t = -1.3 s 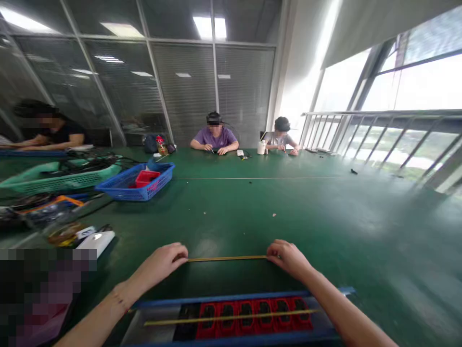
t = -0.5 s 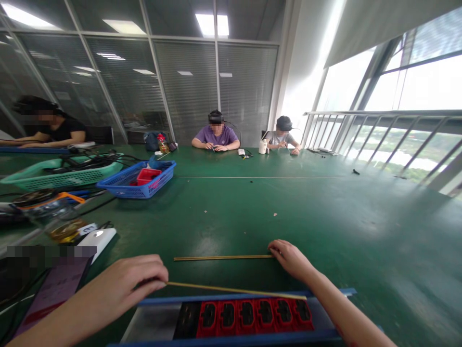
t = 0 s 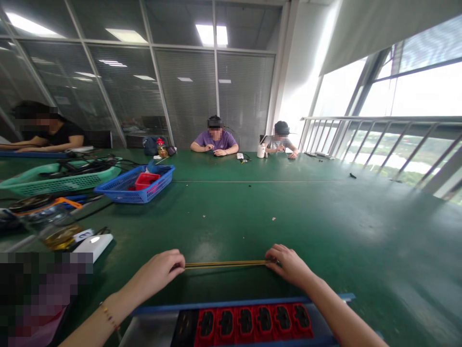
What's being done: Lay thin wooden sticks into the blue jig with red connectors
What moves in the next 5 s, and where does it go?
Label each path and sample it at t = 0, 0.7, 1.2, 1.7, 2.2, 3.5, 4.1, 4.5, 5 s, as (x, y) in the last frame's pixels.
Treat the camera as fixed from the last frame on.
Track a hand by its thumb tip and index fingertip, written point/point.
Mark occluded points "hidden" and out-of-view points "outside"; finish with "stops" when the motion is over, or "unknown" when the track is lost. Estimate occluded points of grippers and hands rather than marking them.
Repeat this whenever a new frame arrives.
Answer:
thin wooden stick: (224, 262) (227, 264) (226, 264) (236, 293) (240, 315) (263, 261) (228, 258) stops
thin wooden stick: (224, 263) (227, 265) (226, 265) (237, 295) (241, 318) (240, 320) (240, 320) (238, 308) (228, 262)
thin wooden stick: (224, 266) (228, 266) (227, 266) (239, 297) (241, 322) (237, 326) stops
left hand: (183, 267)/(182, 273) (176, 265)/(186, 269) (182, 266)/(184, 270) (180, 293)/(179, 302) (185, 315)/(190, 309) (174, 311)/(180, 284) (175, 326)/(173, 336) (160, 310)/(170, 302) (188, 263)/(186, 270)
right hand: (268, 265)/(268, 262) (273, 260)/(270, 263) (278, 267)/(273, 266) (293, 295)/(282, 275) (298, 309)/(296, 303) (321, 249)/(323, 265) (274, 255)/(272, 257) (276, 256)/(272, 256) (272, 259)/(269, 253)

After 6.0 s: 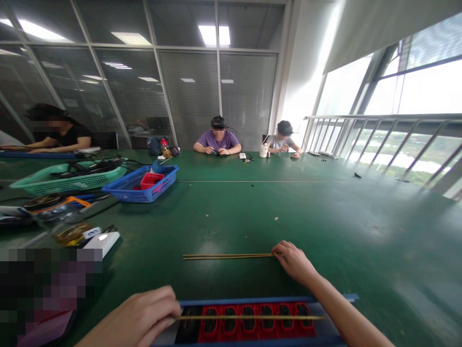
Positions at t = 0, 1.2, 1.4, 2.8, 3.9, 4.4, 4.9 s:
thin wooden stick: (231, 254) (234, 258) (236, 259) (242, 310) (273, 258) (230, 255) (228, 261)
thin wooden stick: (231, 257) (234, 258) (236, 260) (242, 314) (245, 316) stops
thin wooden stick: (240, 317) (234, 259) (236, 260) (242, 319) stops
left hand: (174, 316)/(179, 327) (188, 253)/(196, 257) (196, 257)/(199, 261) (189, 306)/(197, 291) (185, 302)/(190, 283) (180, 312)/(184, 314) (180, 319)/(176, 327)
right hand: (279, 254)/(273, 255) (276, 257)/(270, 260) (276, 261)/(272, 259) (299, 307)/(298, 304) (333, 246)/(335, 261) (275, 253)/(278, 256) (278, 255)/(269, 258)

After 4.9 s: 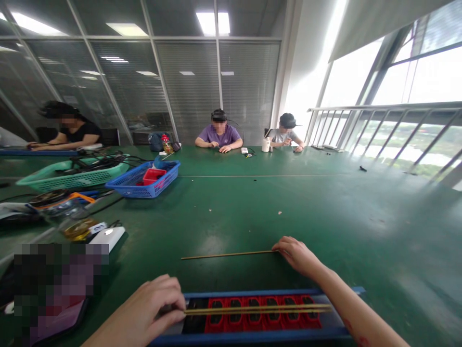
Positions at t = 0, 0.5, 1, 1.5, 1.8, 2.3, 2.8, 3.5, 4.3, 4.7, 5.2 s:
thin wooden stick: (232, 254) (232, 254) (234, 254) (233, 254) (233, 254) (233, 254) (238, 255) (239, 289) (244, 302) (246, 301) (247, 264)
thin wooden stick: (251, 308) (231, 257) (233, 257) (233, 256) (233, 256) (233, 256) (238, 257) (239, 288) (245, 305) stops
thin wooden stick: (248, 311) (248, 311) (248, 311) (248, 311) (247, 309) (230, 261) (238, 258) (239, 292) (245, 308) stops
left hand: (186, 311)/(182, 319) (168, 268)/(171, 265) (195, 260)/(193, 263) (189, 299)/(188, 302) (184, 311)/(183, 321) (187, 265)/(187, 272) (196, 255)/(201, 258) (183, 294)/(192, 279) (194, 299)/(196, 297) (194, 302)/(194, 302) (191, 296)/(190, 267)
right hand: (282, 249)/(273, 252) (283, 252)/(275, 253) (276, 257)/(276, 255) (278, 254)/(277, 255) (278, 255)/(277, 255) (277, 250)/(275, 250) (283, 256)/(277, 258) (311, 288)/(295, 272) (306, 297)/(308, 299) (307, 294)/(318, 305) (300, 246)/(310, 261)

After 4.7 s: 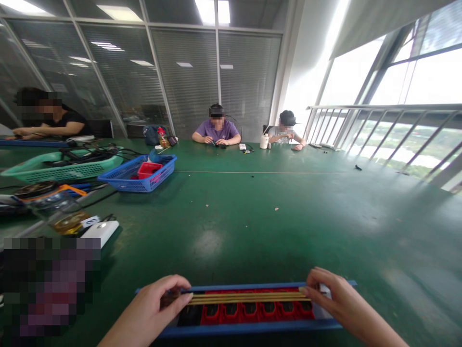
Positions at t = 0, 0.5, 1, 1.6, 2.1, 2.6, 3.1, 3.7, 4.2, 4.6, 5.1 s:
thin wooden stick: (243, 294) (244, 258) (228, 247) (229, 247) (229, 247) (231, 246) (229, 246) (229, 246) (230, 247) (229, 254) (239, 282)
thin wooden stick: (241, 298) (243, 298) (245, 298) (246, 292) (229, 250) (231, 248) (229, 248) (229, 248) (230, 248) (230, 255) (239, 285)
thin wooden stick: (241, 301) (242, 301) (242, 301) (242, 301) (242, 301) (242, 301) (242, 301) (224, 259) (230, 250) (230, 257) (240, 288)
left hand: (191, 295)/(190, 296) (188, 290)/(186, 261) (182, 298)/(184, 303) (178, 288)/(183, 298) (186, 251)/(188, 256) (198, 244)/(199, 244) (179, 317)/(192, 298) (170, 256)/(174, 259) (185, 251)/(192, 250) (178, 256)/(186, 258) (175, 284)/(181, 277)
right hand: (302, 287)/(312, 298) (297, 241)/(306, 256) (270, 244)/(271, 245) (274, 247)/(270, 247) (271, 248)/(270, 245) (273, 249)/(270, 247) (273, 248)/(270, 247) (277, 235)/(270, 235) (275, 247)/(270, 248) (279, 254)/(274, 253) (300, 291)/(291, 275)

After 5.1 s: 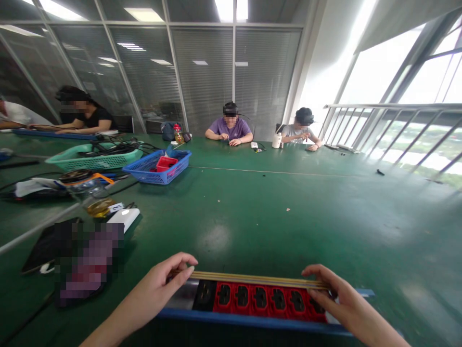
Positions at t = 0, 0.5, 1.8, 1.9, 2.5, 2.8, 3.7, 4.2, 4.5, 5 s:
thin wooden stick: (253, 277) (250, 288) (256, 285) (258, 280) (275, 241) (245, 244) (241, 246) (241, 246) (241, 246) (244, 243)
thin wooden stick: (253, 280) (250, 291) (257, 294) (257, 294) (257, 294) (257, 294) (255, 288) (209, 247) (220, 249) (245, 245)
thin wooden stick: (253, 282) (249, 295) (255, 296) stops
left hand: (192, 271)/(197, 266) (196, 278)/(198, 282) (198, 282)/(203, 279) (197, 282)/(203, 271) (195, 282)/(201, 268) (191, 292)/(194, 296) (186, 281)/(187, 283) (156, 246)/(159, 243) (174, 248)/(174, 250) (206, 240)/(204, 244)
right hand: (314, 293)/(305, 276) (314, 295)/(313, 294) (320, 282)/(325, 292) (324, 268)/(331, 282) (326, 230)/(328, 243) (291, 239)/(297, 244) (291, 248)/(290, 248) stops

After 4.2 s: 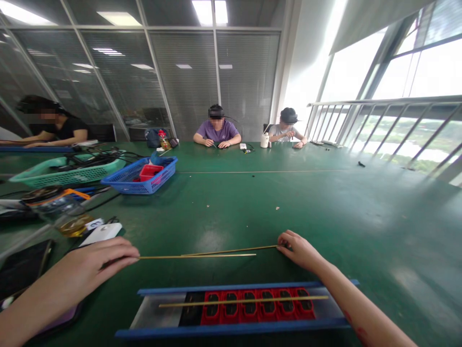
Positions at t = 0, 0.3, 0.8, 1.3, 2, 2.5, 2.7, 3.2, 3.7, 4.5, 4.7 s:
thin wooden stick: (230, 251) (230, 251) (234, 247) (234, 246) (234, 246) (234, 246) (234, 246) (236, 247) (238, 250) (239, 258) (241, 256)
thin wooden stick: (195, 256) (208, 256) (234, 249) (234, 248) (234, 248) (234, 248) (234, 248) (236, 248) (238, 251) (239, 260) (241, 258)
thin wooden stick: (243, 301) (243, 301) (243, 301) (243, 301) (216, 273) (218, 254) (230, 252) (236, 250) (238, 252) (239, 261) (241, 260)
left hand: (134, 263)/(139, 259) (157, 262)/(158, 264) (193, 249)/(191, 253) (197, 258)/(194, 262) (142, 271)/(149, 270) (166, 262)/(165, 265) (183, 254)/(183, 257) (192, 251)/(200, 247) (188, 251)/(194, 253) (191, 264)/(199, 261) (192, 261)/(198, 263)
right hand: (281, 247)/(280, 246) (281, 247)/(280, 246) (279, 250)/(279, 247) (281, 249)/(280, 247) (281, 249)/(280, 247) (280, 250)/(279, 247) (279, 253)/(279, 247) (284, 249)/(279, 249) (287, 253)/(280, 250) (291, 257)/(284, 256) (291, 258)/(286, 257)

